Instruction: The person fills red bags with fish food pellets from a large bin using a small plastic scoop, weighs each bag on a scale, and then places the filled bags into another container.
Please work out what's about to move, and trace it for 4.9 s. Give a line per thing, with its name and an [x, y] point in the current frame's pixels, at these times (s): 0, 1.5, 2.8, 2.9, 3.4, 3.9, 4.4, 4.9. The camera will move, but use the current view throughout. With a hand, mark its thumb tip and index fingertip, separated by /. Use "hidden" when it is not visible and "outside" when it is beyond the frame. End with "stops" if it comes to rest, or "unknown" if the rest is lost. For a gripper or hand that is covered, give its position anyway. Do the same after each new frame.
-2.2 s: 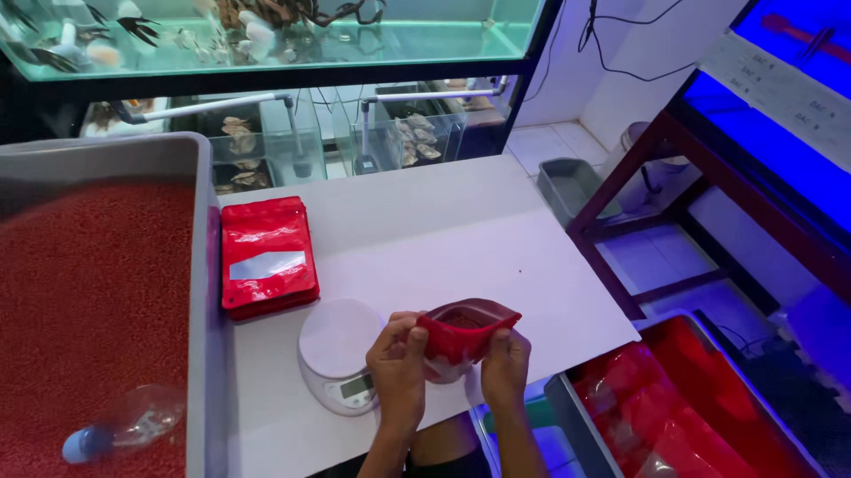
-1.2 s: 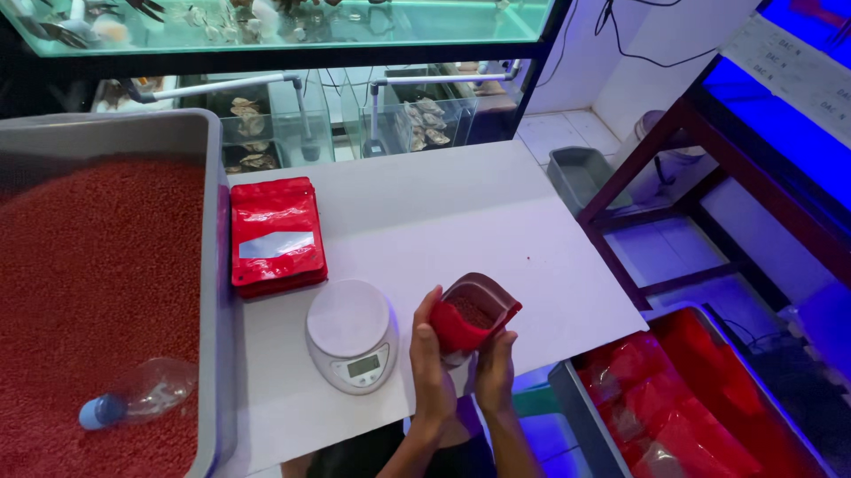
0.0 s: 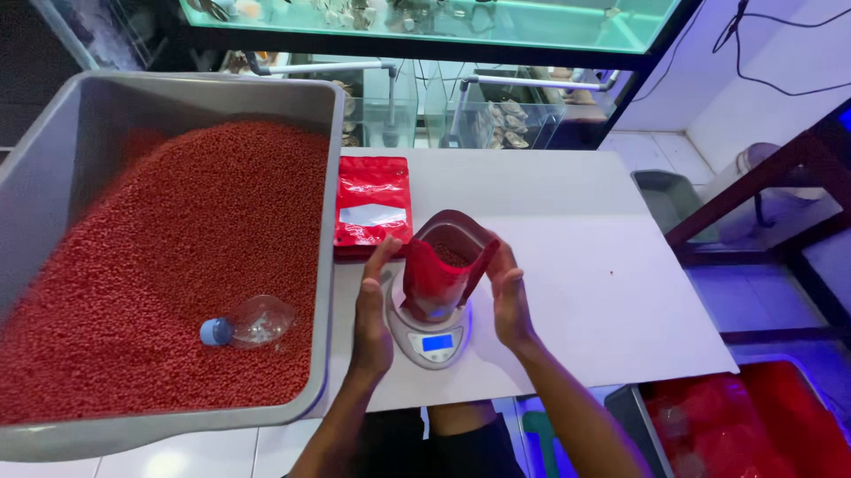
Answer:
red pouch of fish food pellets: [443, 270] [439, 274] [396, 271] [390, 270] [367, 270] [368, 270] [386, 263] [455, 266]
left hand: [364, 280]/[391, 239] [345, 288]/[363, 331] [368, 305]/[352, 264] [360, 306]/[348, 263] [342, 300]/[345, 261] [345, 303]/[339, 264] [342, 292]/[353, 257] [407, 270]/[424, 247]
right hand: [526, 273]/[478, 225] [486, 275]/[486, 302] [438, 319]/[494, 243] [434, 316]/[490, 238] [415, 302]/[459, 221] [416, 304]/[455, 225] [421, 318]/[452, 253] [438, 314]/[460, 271]

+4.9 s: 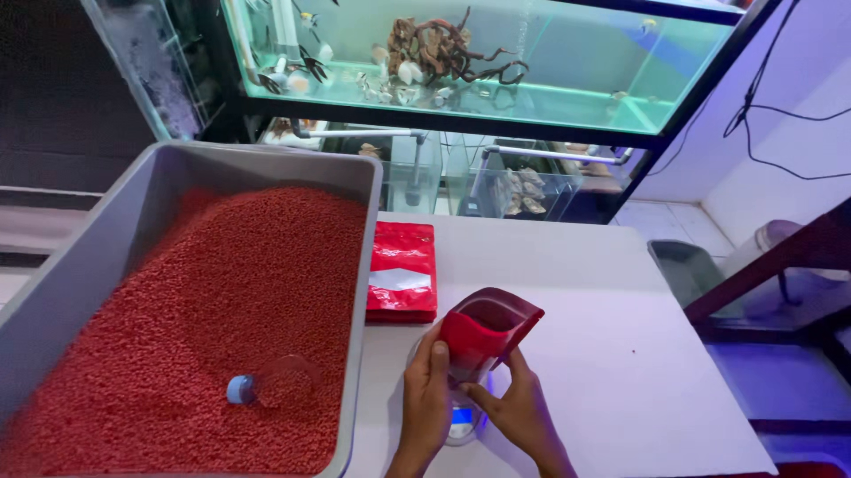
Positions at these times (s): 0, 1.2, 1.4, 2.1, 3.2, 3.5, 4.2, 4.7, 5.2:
red pouch of fish food pellets: [483, 337] [470, 341] [470, 341] [470, 341] [469, 342] [467, 336] [409, 344] [384, 348] [402, 340]
left hand: [439, 342]/[454, 318] [385, 367]/[391, 341] [388, 369]/[392, 342] [398, 372]/[397, 346] [463, 386]/[432, 324] [460, 375]/[446, 344] [392, 395]/[367, 338] [380, 395]/[365, 340] [389, 384]/[375, 340]
right hand: [464, 385]/[486, 341] [532, 370]/[519, 331] [531, 371]/[518, 333] [512, 375]/[506, 345] [492, 375]/[493, 364] [495, 378]/[494, 368] [469, 402]/[524, 346] [451, 388]/[485, 322] [458, 397]/[496, 322]

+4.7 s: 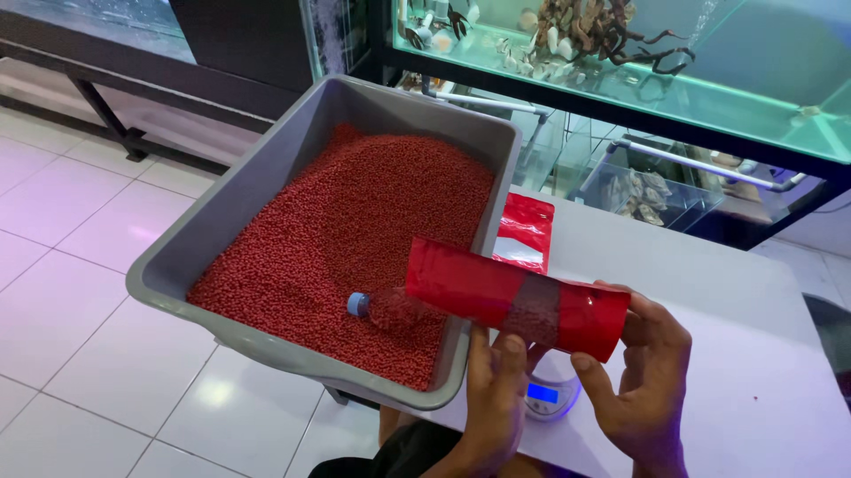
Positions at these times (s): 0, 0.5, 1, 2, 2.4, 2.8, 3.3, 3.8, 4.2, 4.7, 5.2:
red pouch of fish food pellets: [516, 299] [526, 299] [589, 319] [579, 323] [579, 323] [579, 323] [602, 330] [667, 427] [687, 441] [694, 446] [696, 450]
left hand: [513, 336]/[497, 286] [511, 333]/[498, 292] [556, 316]/[569, 298] [506, 327]/[513, 304] [513, 331]/[514, 304] [524, 332]/[514, 292] [581, 328]/[590, 312] [649, 380]/[675, 383] [680, 435]/[697, 405] [709, 435]/[720, 429] [704, 433]/[706, 424]
right hand: [575, 355]/[636, 301] [571, 368]/[632, 309] [549, 371]/[592, 328] [623, 372]/[606, 331] [617, 371]/[604, 333] [617, 361]/[609, 334] [626, 350]/[624, 326] [709, 435]/[713, 413] [713, 453]/[737, 427] [716, 437]/[723, 434] [736, 448]/[744, 450]

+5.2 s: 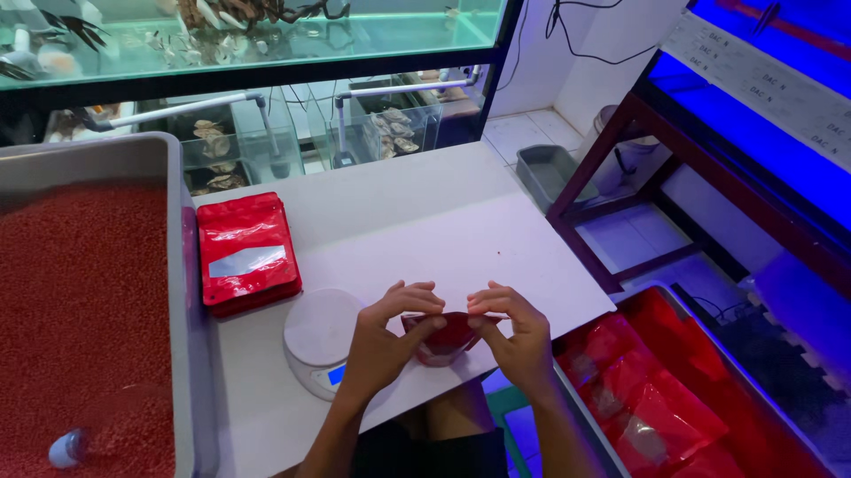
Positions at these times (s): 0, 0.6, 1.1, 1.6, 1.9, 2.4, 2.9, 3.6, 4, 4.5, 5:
red pouch of fish food pellets: [448, 336] [447, 334] [446, 335] [443, 340] [446, 335] [459, 336] [587, 350] [759, 475] outside outside outside
left hand: [444, 321]/[441, 314] [419, 314]/[423, 305] [431, 319]/[430, 294] [453, 321]/[456, 311] [430, 317]/[427, 307] [449, 316]/[448, 300] [577, 358]/[563, 297] [735, 455]/[746, 403] outside outside outside
right hand: [470, 314]/[471, 313] [491, 311]/[495, 306] [483, 319]/[487, 297] [454, 322]/[458, 312] [485, 321]/[488, 310] [480, 329]/[477, 317] [608, 364]/[612, 362] outside outside outside outside

